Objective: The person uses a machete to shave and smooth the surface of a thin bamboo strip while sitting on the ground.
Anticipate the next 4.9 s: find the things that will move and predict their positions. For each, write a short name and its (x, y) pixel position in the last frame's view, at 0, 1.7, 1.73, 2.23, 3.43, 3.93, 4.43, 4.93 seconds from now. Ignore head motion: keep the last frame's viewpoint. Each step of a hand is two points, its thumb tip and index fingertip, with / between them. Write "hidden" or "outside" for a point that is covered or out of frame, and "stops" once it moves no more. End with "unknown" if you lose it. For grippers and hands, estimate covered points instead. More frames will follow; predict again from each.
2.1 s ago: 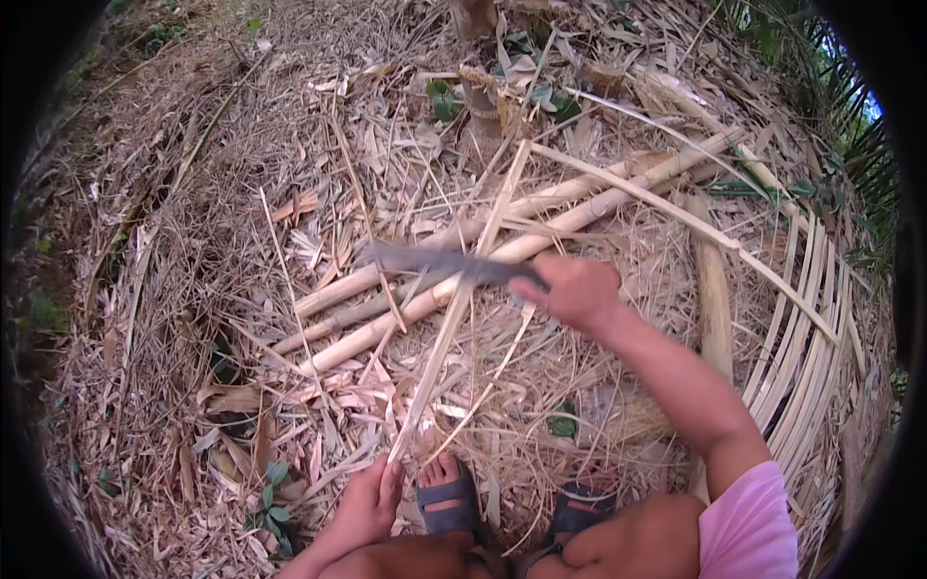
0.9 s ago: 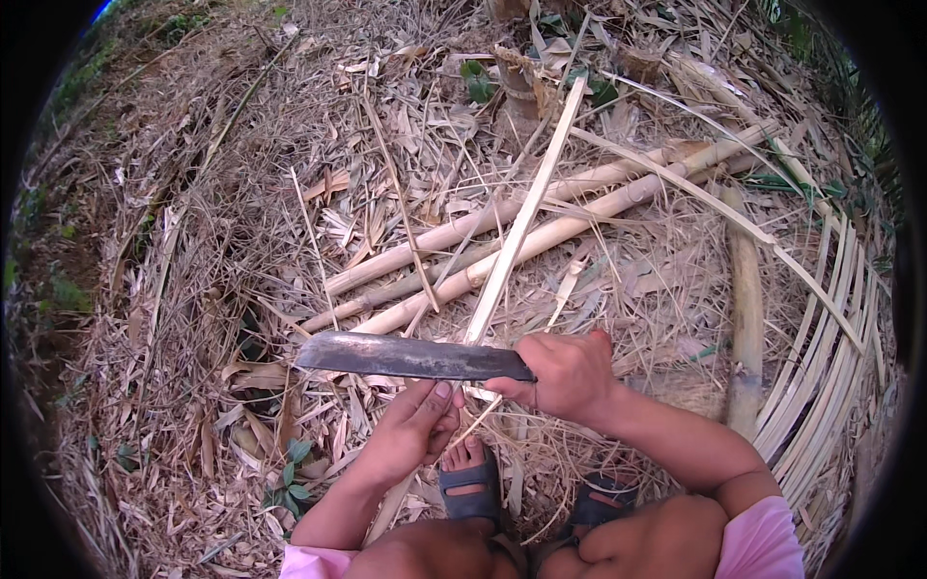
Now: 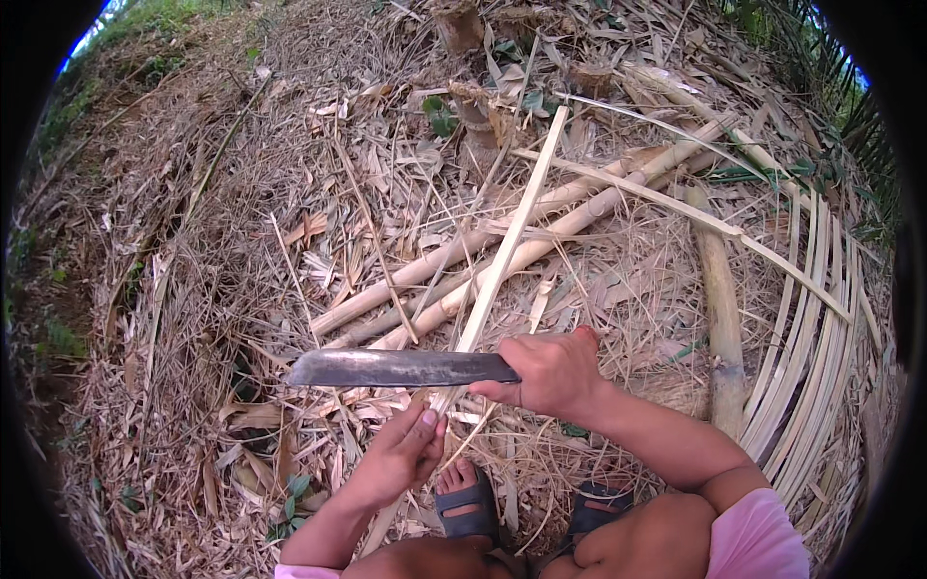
machete with red handle: (442, 369) (508, 216) (486, 240) (528, 197) (466, 334) (480, 269) (516, 251) (468, 342)
thin bamboo strip: (474, 326) (432, 332) (426, 327) (426, 343) (439, 349) (442, 353) (438, 361) (445, 326)
left hand: (431, 412)/(443, 435) (374, 492)/(384, 511) (375, 489)/(385, 507) (390, 469)/(406, 482) (411, 418)/(425, 445) (398, 452)/(407, 482) (388, 463)/(402, 489) (392, 458)/(403, 487)
right hand: (475, 389)/(523, 366) (538, 249)/(567, 266) (523, 267)/(556, 277) (532, 259)/(539, 286) (496, 366)/(537, 340) (515, 314)/(545, 316) (540, 282)/(570, 298) (510, 330)/(548, 308)

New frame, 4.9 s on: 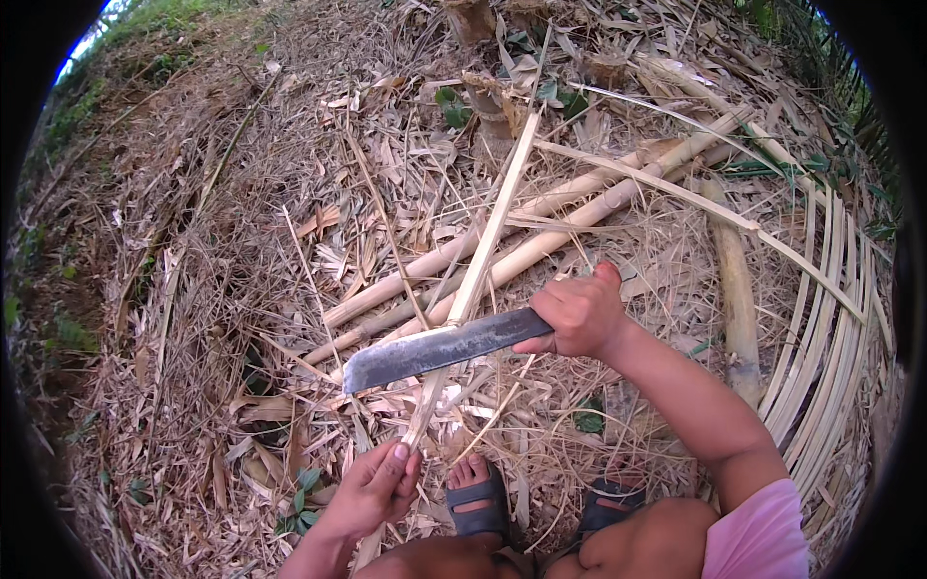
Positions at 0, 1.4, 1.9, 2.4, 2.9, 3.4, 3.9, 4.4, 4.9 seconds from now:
machete with red handle: (478, 337) (512, 241) (558, 278) (444, 380) (488, 355) (463, 307) (491, 269) (462, 229) (489, 230)
thin bamboo strip: (455, 321) (314, 308) (406, 326) (452, 355) (471, 344) (416, 343) (434, 333) (376, 299) (327, 287)
left hand: (400, 456)/(411, 485) (295, 351)/(323, 374) (385, 352)/(424, 370) (445, 394)/(453, 417) (447, 376)/(471, 390) (417, 346)/(432, 361) (424, 344)/(419, 341) (233, 429)/(258, 374) (176, 370)/(273, 355)
right hand: (521, 325)/(560, 302) (538, 252)/(552, 300) (564, 352)/(564, 349) (486, 409)/(528, 381) (519, 372)/(569, 342) (461, 363)/(479, 375) (457, 288)/(468, 300) (420, 235)/(432, 253) (463, 261)/(477, 260)

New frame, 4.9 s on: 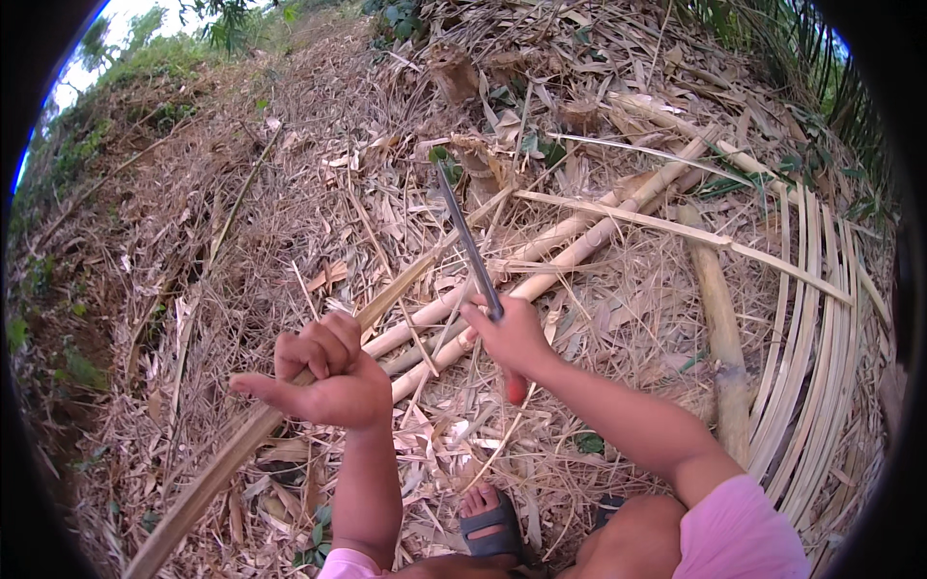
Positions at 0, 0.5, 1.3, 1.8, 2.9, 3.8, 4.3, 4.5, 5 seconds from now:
machete with red handle: (482, 278) (461, 290) (479, 261) (491, 189) (452, 259) (465, 288) (460, 286) (472, 282) (463, 290)
thin bamboo strip: (355, 326) (350, 333) (321, 177) (341, 92) (301, 307) (328, 339) (324, 355) (338, 357) (328, 369)
left hand: (229, 388)/(311, 379) (224, 398)/(316, 389) (215, 122)/(324, 183) (262, 5)/(365, 90) (201, 321)/(285, 325) (237, 353)/(321, 354) (247, 358)/(325, 356) (256, 354)/(334, 356) (265, 354)/(342, 359)
right hand: (462, 306)/(474, 305) (487, 332)/(491, 314) (509, 312)/(516, 288) (507, 234)/(514, 242) (489, 301)/(498, 301) (498, 333)/(511, 334) (502, 326)/(517, 328) (503, 319)/(519, 322) (503, 321)/(520, 316)

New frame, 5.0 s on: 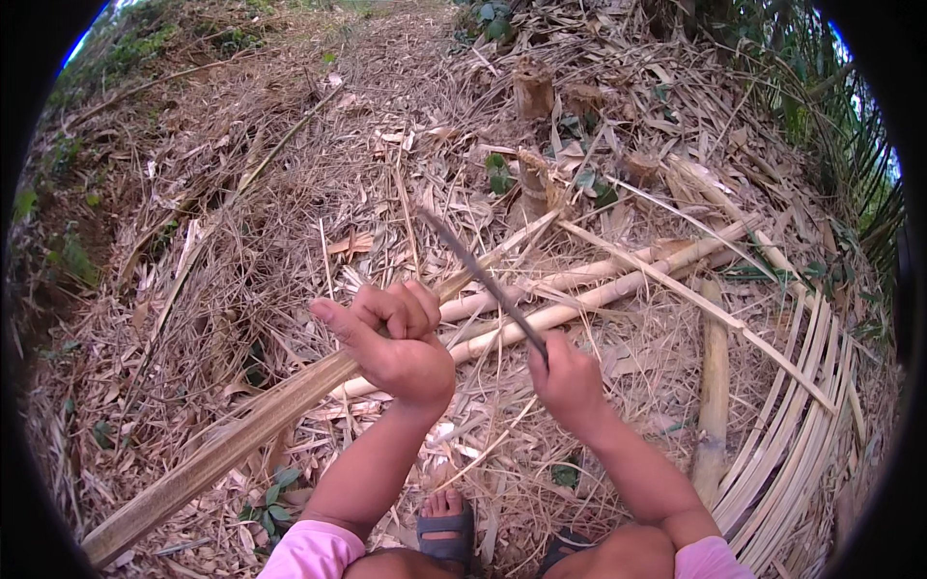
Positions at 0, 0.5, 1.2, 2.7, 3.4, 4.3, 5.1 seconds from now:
machete with red handle: (503, 300) (517, 284) (520, 268) (526, 272) (553, 262) (517, 308) (424, 408)
thin bamboo strip: (377, 340) (385, 343) (378, 330) (390, 324) (381, 325) (460, 373) (423, 406)
left hand: (315, 306)/(391, 334) (308, 320)/(383, 345) (302, 313)/(371, 336) (295, 329)/(346, 353) (265, 336)/(323, 368) (338, 465)/(344, 458) (420, 426)/(427, 450)
right hand: (532, 339)/(547, 340) (540, 320)/(554, 323) (536, 308)/(550, 312) (542, 305)/(553, 313) (555, 278)/(560, 295) (479, 336)/(481, 356) (459, 434)/(473, 406)

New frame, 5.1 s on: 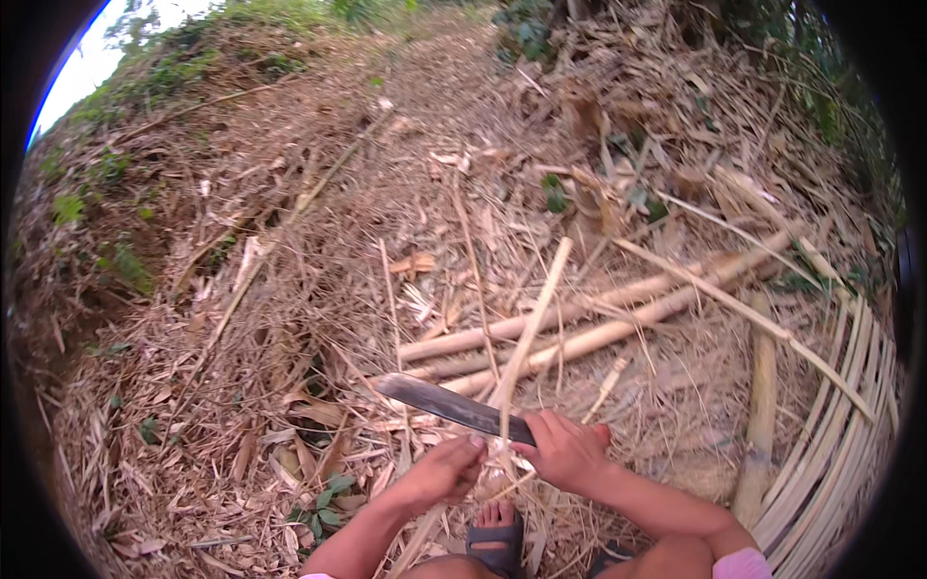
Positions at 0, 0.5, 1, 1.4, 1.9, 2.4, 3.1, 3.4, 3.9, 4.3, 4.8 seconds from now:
machete with red handle: (485, 420) (504, 424) (556, 354) (544, 378) (608, 317) (667, 291) (585, 378) (607, 370) (538, 422) (529, 415) (607, 337)
thin bamboo strip: (485, 417) (489, 442) (498, 428) (506, 426) (510, 440) (492, 436) (535, 420) (568, 400) (528, 407) (526, 412) (524, 428)
left hand: (481, 436)/(486, 459) (485, 455)/(488, 472) (484, 457)/(484, 480) (491, 463)/(488, 486) (483, 479)/(478, 502) (465, 476)/(467, 499) (523, 427)/(529, 445) (522, 450)/(534, 467) (512, 432)/(519, 450) (504, 453)/(505, 475) (499, 463)/(498, 484)
right hand: (518, 445)/(532, 418) (553, 415)/(568, 413) (585, 374)/(595, 373) (576, 396)/(587, 393) (619, 345)/(632, 343) (664, 318)/(667, 331) (565, 385)/(564, 406) (585, 365)/(573, 377) (568, 450)/(573, 428) (575, 437)/(576, 429) (629, 372)/(633, 370)

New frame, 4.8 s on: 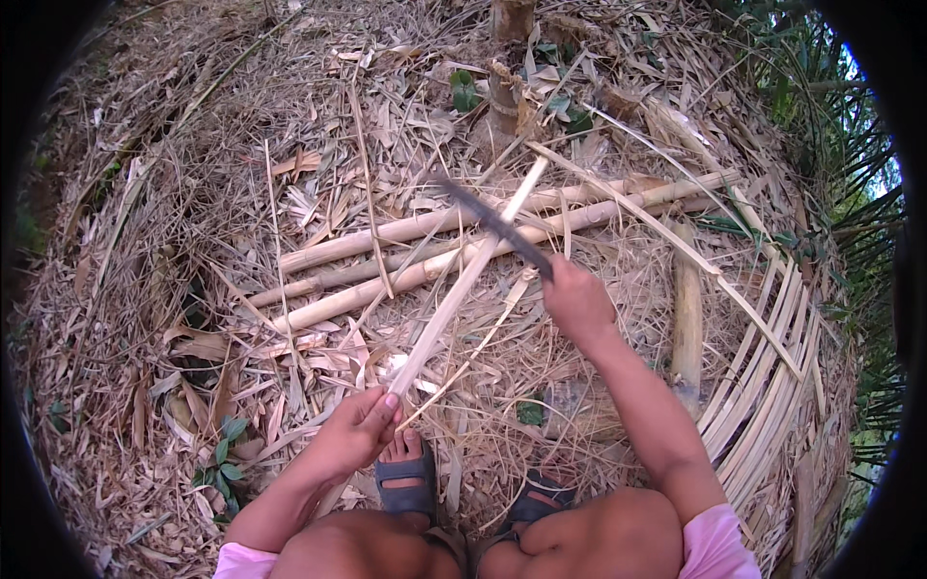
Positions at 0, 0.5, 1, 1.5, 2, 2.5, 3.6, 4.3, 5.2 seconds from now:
machete with red handle: (517, 242) (506, 256) (480, 272) (561, 215) (575, 208) (454, 300) (387, 392) (401, 373) (380, 395)
thin bamboo strip: (423, 347) (424, 353) (425, 349) (434, 353) (447, 343) (431, 310) (438, 353) (427, 346) (427, 361)
left hand: (397, 393)/(400, 419) (389, 407)/(393, 431) (383, 416)/(384, 440) (383, 426)/(384, 450) (388, 433)/(395, 452) (395, 375)/(410, 378) (408, 387)/(426, 376) (402, 406)/(405, 426) (397, 406)/(409, 420)
right hand: (543, 284)/(547, 281) (537, 291)/(540, 288) (541, 279)/(546, 282) (573, 250)/(578, 249) (582, 231)/(583, 247) (488, 339)/(505, 322) (424, 416)/(474, 388) (445, 378)/(490, 357) (414, 420)/(455, 399)

